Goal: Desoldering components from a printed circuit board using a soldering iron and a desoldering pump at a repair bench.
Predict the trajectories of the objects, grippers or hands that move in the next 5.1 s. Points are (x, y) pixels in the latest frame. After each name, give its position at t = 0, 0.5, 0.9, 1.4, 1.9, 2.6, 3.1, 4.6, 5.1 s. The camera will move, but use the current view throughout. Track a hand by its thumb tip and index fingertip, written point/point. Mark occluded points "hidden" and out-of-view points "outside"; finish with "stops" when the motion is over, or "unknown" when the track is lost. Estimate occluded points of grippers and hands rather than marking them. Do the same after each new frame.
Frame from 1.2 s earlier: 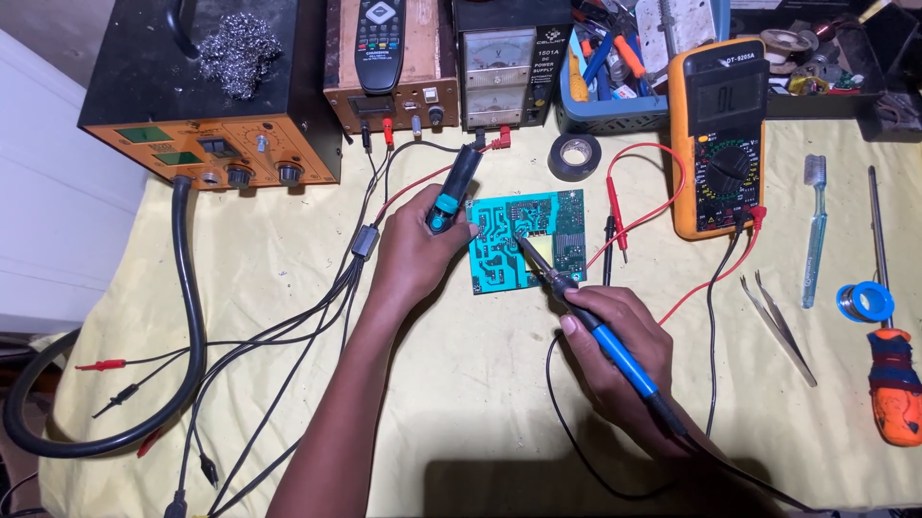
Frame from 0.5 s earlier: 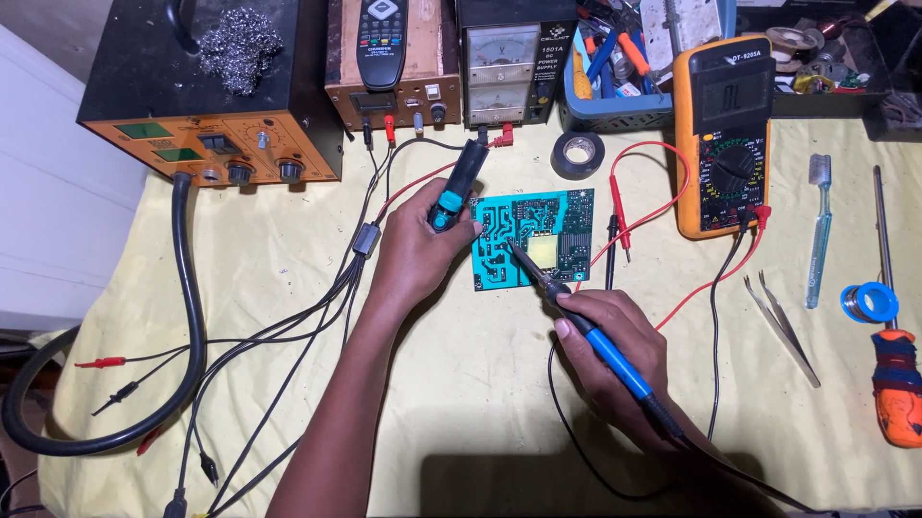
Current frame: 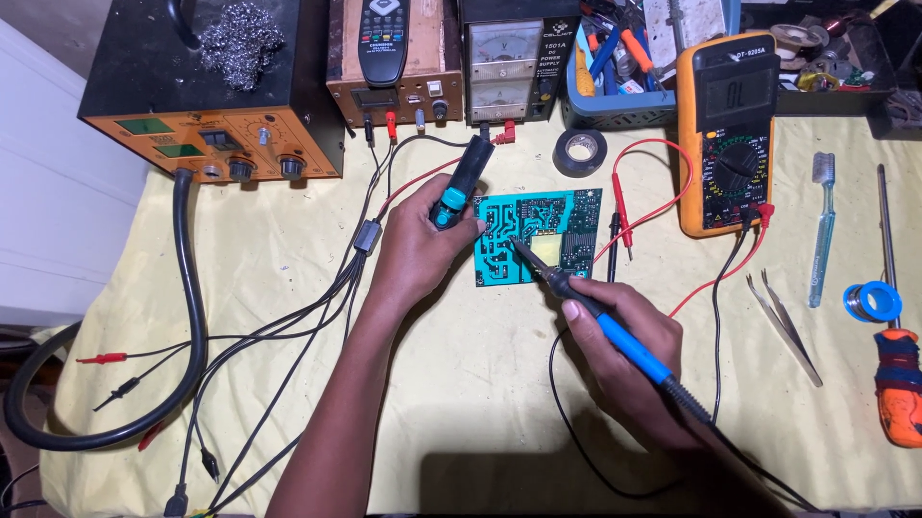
blue-handled soldering iron: (601, 321) (590, 332) (587, 334) (594, 329) (600, 324) (626, 309) (608, 322) (620, 318) (614, 321)
right hand: (569, 304)/(568, 286) (561, 321)/(555, 305) (556, 324)/(552, 306) (560, 316)/(555, 297) (567, 308)/(565, 293) (596, 290)/(591, 271) (577, 302)/(572, 286) (593, 301)/(587, 284) (580, 304)/(575, 286)

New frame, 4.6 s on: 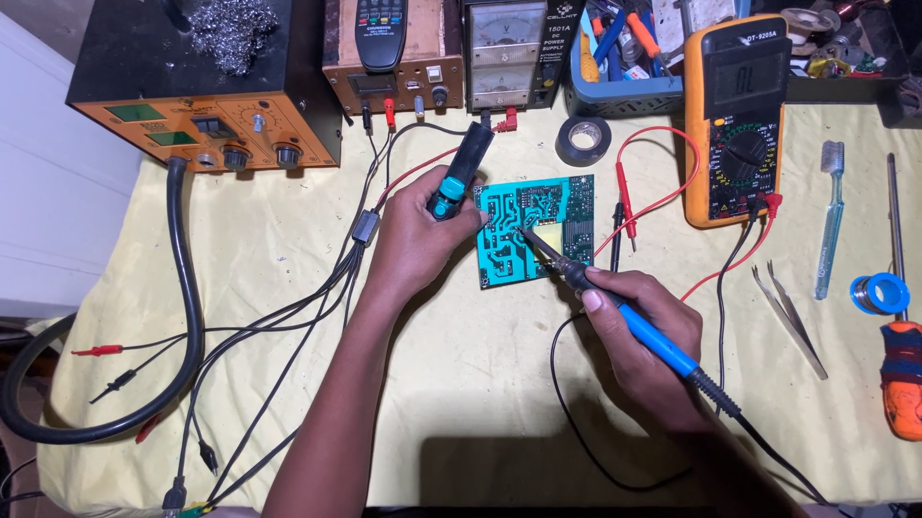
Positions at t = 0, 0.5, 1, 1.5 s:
blue-handled soldering iron: (624, 311) (617, 314) (620, 314) (590, 295)
left hand: (476, 220)/(480, 190) (476, 222)/(481, 189) (476, 222)/(481, 189) (488, 206)/(487, 190)
right hand: (596, 293)/(590, 276) (583, 296)/(578, 278) (587, 297)/(582, 278) (539, 307)/(561, 275)

